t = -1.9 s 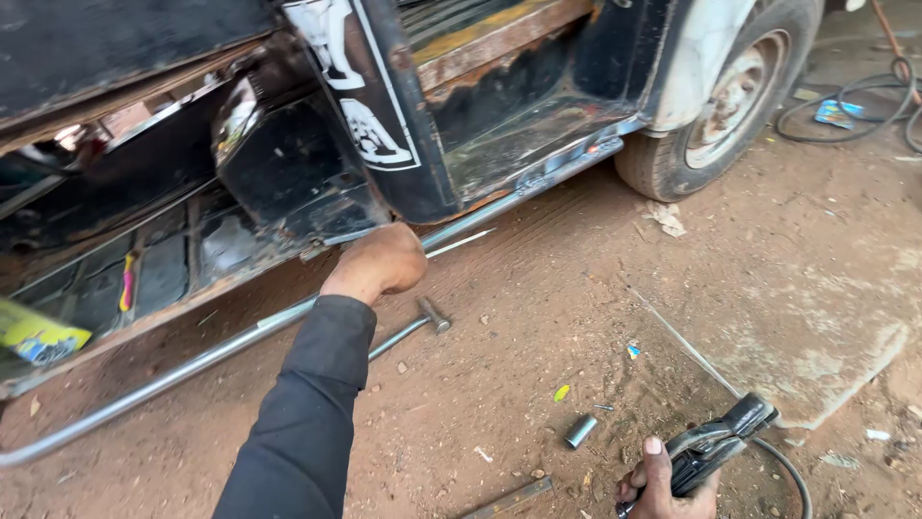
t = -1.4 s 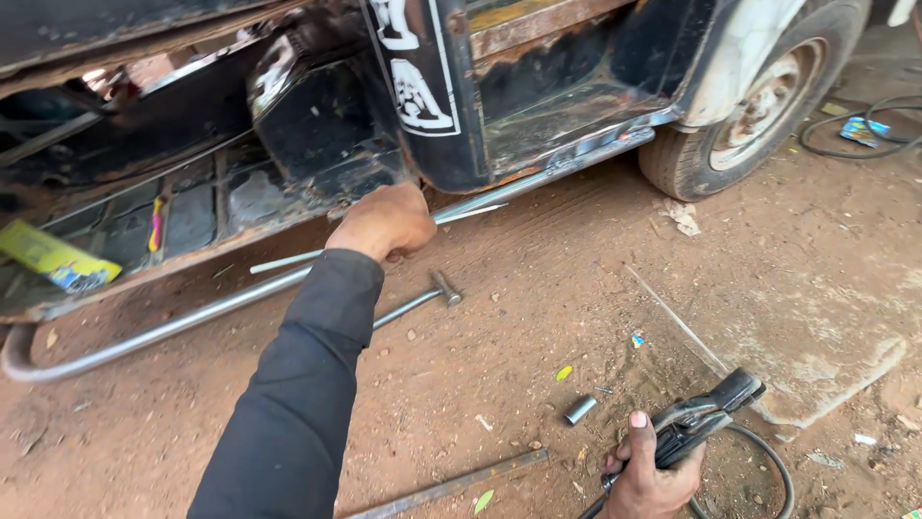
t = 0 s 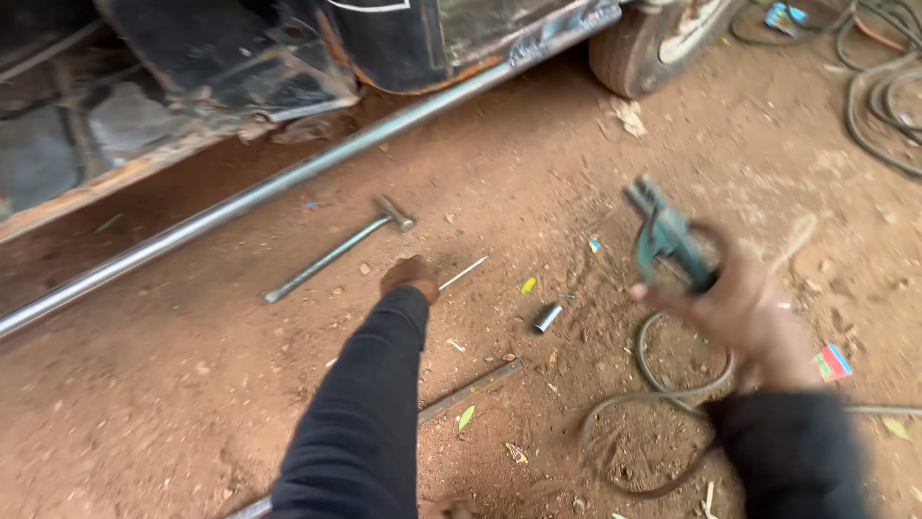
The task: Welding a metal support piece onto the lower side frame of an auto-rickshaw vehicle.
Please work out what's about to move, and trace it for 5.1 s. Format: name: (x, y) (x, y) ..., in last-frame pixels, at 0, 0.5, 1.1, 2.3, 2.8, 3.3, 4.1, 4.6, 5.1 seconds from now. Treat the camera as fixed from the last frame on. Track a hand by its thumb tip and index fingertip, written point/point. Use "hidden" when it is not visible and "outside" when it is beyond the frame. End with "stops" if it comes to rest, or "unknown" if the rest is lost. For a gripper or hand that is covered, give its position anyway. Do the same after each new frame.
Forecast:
short steel pipe piece: (547, 317) (547, 317) (581, 280) (752, 92) (662, 67) (662, 73) (647, 62) stops
welding electrode holder with rod and cable: (671, 239) (729, 210) (766, 192) (743, 228) stops
loose thin welding rod: (421, 301) (596, 288) stops
left hand: (424, 282)/(419, 278) (538, 306)/(533, 307) (593, 287)/(587, 275) (749, 87)/(735, 86) (671, 71)/(649, 70) (650, 111)/(630, 112) (656, 74)/(636, 70) (659, 64)/(646, 58) (660, 66)/(647, 61)
right hand: (637, 298)/(698, 226) (787, 396)/(832, 347) (775, 219)/(803, 216) (843, 154)/(833, 142) (695, 46)/(678, 64) (682, 68)/(665, 73) (678, 53)/(663, 54) stops

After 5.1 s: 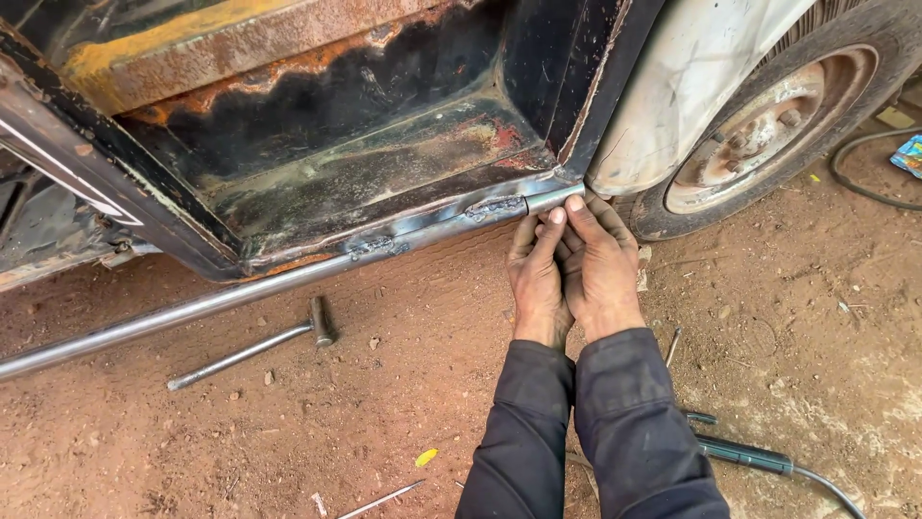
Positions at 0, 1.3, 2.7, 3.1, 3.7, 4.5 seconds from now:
short steel pipe piece: (555, 198) (546, 207) (559, 178) (550, 182) stops
left hand: (555, 213)/(551, 198) (562, 215)/(562, 200) (572, 189)/(569, 183) (561, 198)/(559, 186) (567, 199)/(559, 194) (568, 195)/(557, 186)

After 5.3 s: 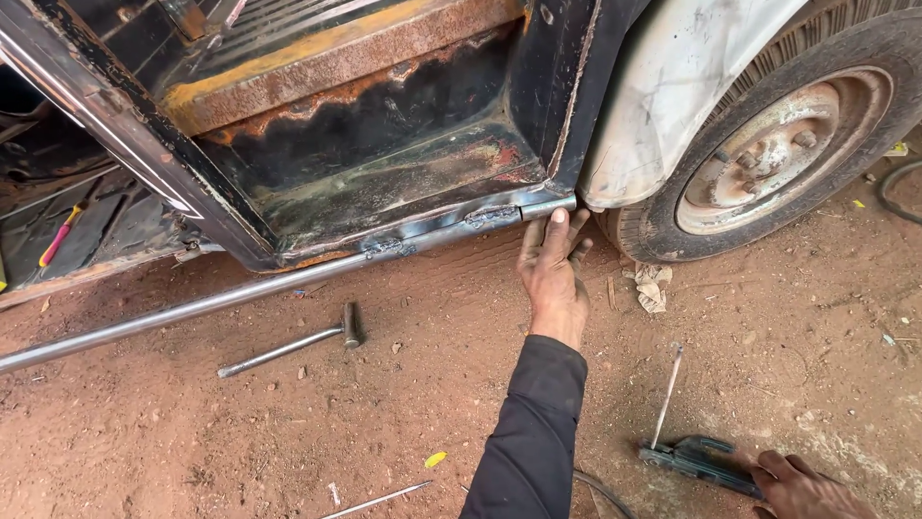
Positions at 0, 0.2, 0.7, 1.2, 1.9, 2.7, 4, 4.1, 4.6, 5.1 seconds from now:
short steel pipe piece: (547, 208) (549, 210) (552, 211) (551, 210) (551, 209) (550, 207) (549, 202) (550, 203) (551, 206) (559, 227)
left hand: (562, 216)/(555, 204) (565, 216)/(557, 205) (567, 219)/(560, 212) (567, 221)/(561, 214) (566, 219)/(559, 210) (567, 218)/(558, 211) (564, 213)/(556, 205) (565, 212)/(559, 205) (564, 212)/(561, 205) (561, 234)/(563, 225)
right hand: (758, 516)/(758, 482) (758, 509)/(757, 480) (759, 507)/(756, 485) (764, 507)/(759, 476) (763, 496)/(754, 474) (763, 489)/(756, 467) (755, 470)/(754, 453) (757, 473)/(754, 453) (757, 472)/(756, 461) (756, 470)/(757, 452)

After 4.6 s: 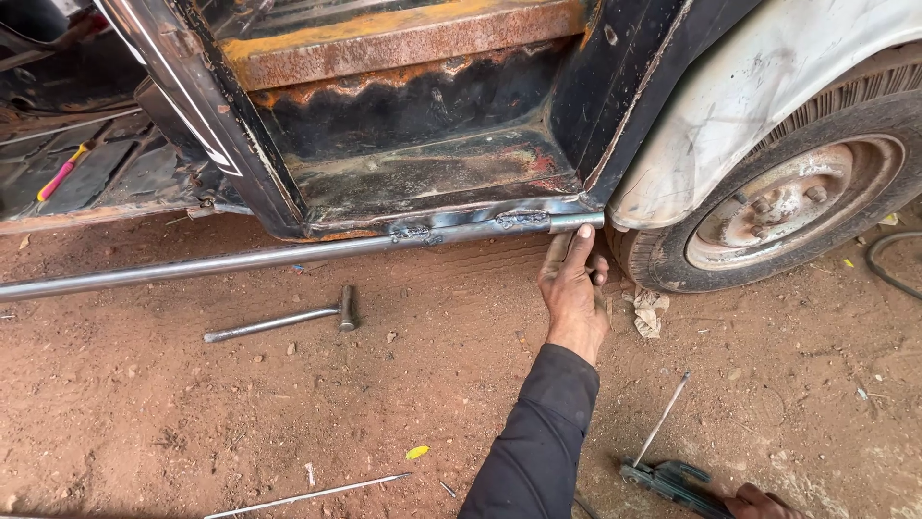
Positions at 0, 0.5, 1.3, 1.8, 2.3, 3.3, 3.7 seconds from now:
short steel pipe piece: (576, 222) (579, 244) (664, 332) (709, 311) (665, 296) (582, 220) (579, 218)
welding electrode holder with rod and cable: (677, 487) (677, 490) outside stops
left hand: (589, 230)/(585, 223) (581, 250)/(583, 243) (670, 362)/(664, 308) (687, 347)/(674, 290) (668, 318)/(668, 299) (592, 231)/(586, 219) (589, 229)/(584, 221)
right hand: (722, 510)/(722, 499) (723, 508)/(726, 491) (735, 362)/(719, 333) (747, 349)/(745, 306) (701, 316)/(695, 294) (720, 387)/(723, 366) (714, 416)/(719, 401)

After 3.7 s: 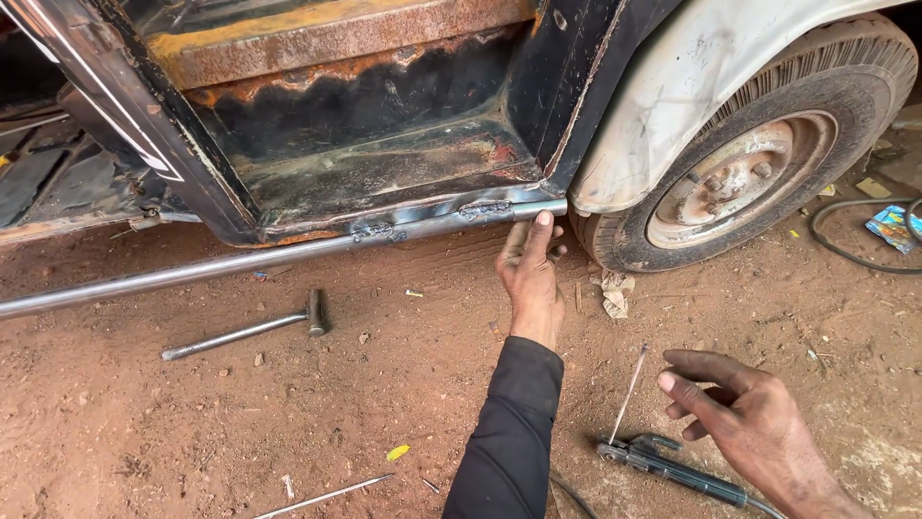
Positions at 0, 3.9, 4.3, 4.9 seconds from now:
short steel pipe piece: (539, 209) (528, 198) (529, 194) (535, 190)
welding electrode holder with rod and cable: (668, 467) hidden (646, 388) (631, 378)
left hand: (548, 218)/(543, 211) (543, 210)/(532, 201) (546, 205)/(532, 192) (546, 201)/(535, 190)

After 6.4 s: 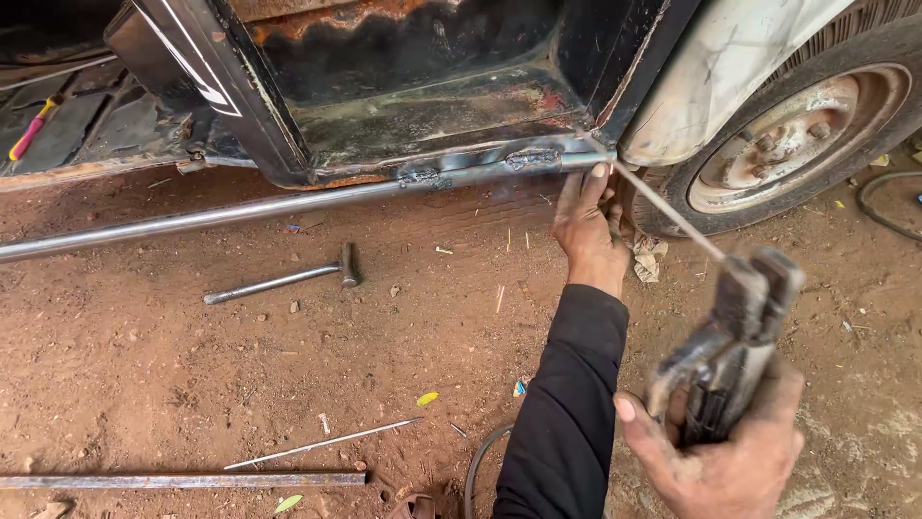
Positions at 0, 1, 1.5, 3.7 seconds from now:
welding electrode holder with rod and cable: (732, 349) (716, 344) (711, 343) outside
left hand: (602, 171)/(589, 159) (604, 176)/(589, 166) (601, 176)/(585, 166) (579, 173)/(573, 171)
right hand: (630, 395)/(741, 349) (635, 397)/(741, 344) (629, 399)/(733, 343) (842, 450)/outside

